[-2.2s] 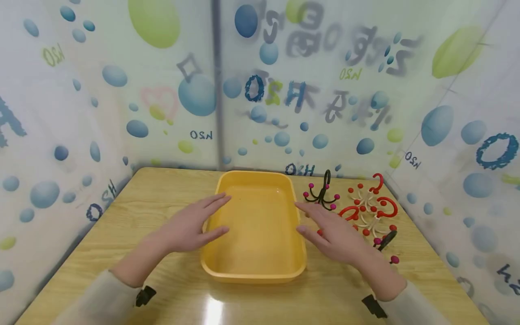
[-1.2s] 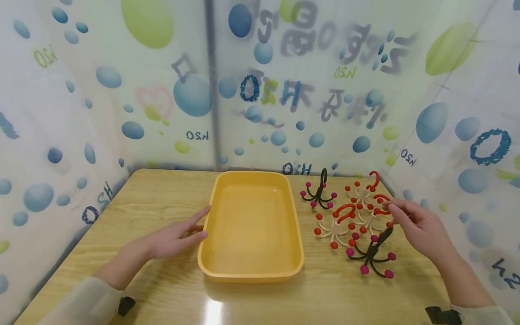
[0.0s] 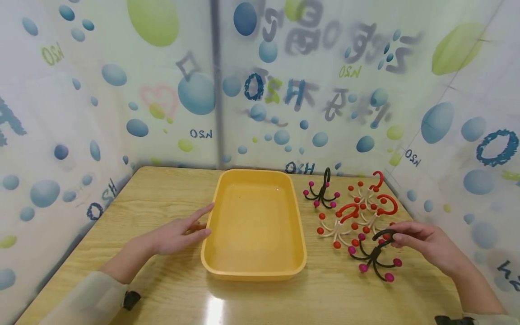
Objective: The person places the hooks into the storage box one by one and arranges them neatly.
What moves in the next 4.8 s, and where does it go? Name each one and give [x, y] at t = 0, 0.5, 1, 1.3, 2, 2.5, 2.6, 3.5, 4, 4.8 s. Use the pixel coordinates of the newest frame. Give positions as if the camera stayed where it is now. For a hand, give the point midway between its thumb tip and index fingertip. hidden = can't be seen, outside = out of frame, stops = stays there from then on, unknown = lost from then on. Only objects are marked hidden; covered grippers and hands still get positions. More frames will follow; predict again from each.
black multi-prong hook with pink tips: [375, 255] [374, 249] [361, 246] [341, 239] [291, 202] [260, 190] [256, 187] [243, 186] [242, 190] [243, 191]
right hand: [388, 234] [387, 229] [376, 224] [355, 215] [300, 180] [263, 168] [259, 166] [245, 166] [244, 171] [245, 173]

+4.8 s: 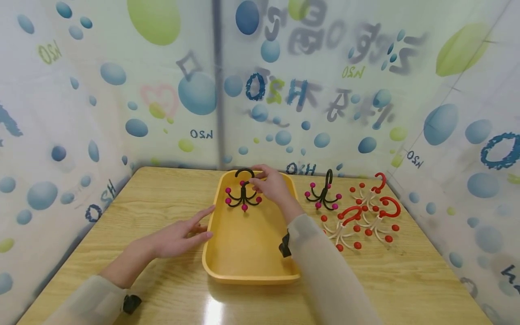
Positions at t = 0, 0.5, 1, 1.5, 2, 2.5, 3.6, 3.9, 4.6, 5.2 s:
white and red multi-prong hook: [340, 229] [340, 229] [340, 229] [340, 229] [340, 229] [345, 231] [345, 226] [341, 219] [303, 198] [275, 192]
right hand: [246, 174] [268, 167] [314, 176] [351, 194] [353, 206] [353, 208] [355, 203] [351, 195] [310, 173] [278, 172]

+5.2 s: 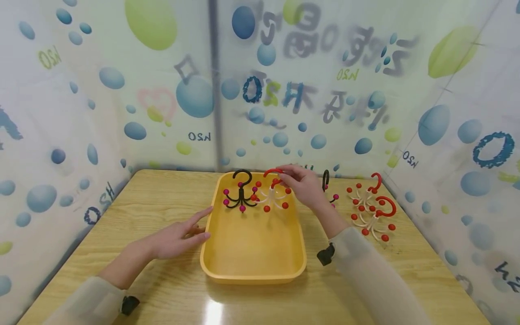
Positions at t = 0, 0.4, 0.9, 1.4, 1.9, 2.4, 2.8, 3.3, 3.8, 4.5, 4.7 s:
right hand: [275, 173] [271, 176] [273, 179] [274, 181] [275, 180] [282, 179] [300, 188] [332, 205] [376, 199] [386, 202] [387, 203]

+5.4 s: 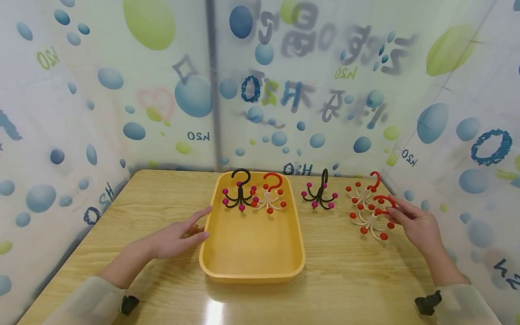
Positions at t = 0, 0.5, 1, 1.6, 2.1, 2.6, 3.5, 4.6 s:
white and red multi-prong hook: [373, 218] [360, 218] [329, 212] [285, 208] [252, 211] [238, 217] stops
right hand: [386, 202] [374, 201] [346, 193] [294, 187] [257, 194] [243, 198] [243, 204] [285, 201]

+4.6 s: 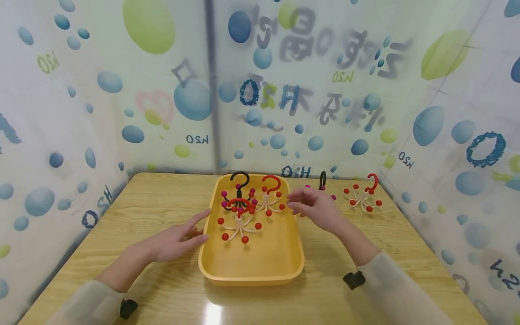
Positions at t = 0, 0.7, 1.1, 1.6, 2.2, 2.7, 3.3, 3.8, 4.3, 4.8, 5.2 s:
white and red multi-prong hook: [362, 195] [362, 195] [362, 195] [362, 194] [362, 194] [364, 197] [364, 208] [339, 212] [298, 211] [273, 217] [270, 219]
right hand: [284, 204] [342, 207] [360, 198] [373, 177] [371, 179] [374, 180] [377, 187] [355, 192] [309, 193] [278, 197] [273, 200]

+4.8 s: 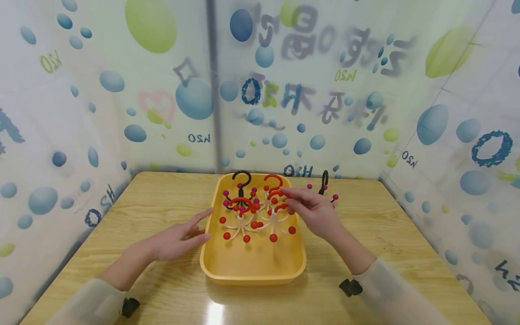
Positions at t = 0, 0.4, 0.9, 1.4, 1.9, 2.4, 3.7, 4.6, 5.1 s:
right hand: [280, 197] [274, 199] [274, 204] [277, 207] [278, 206] [279, 207] [328, 174] stops

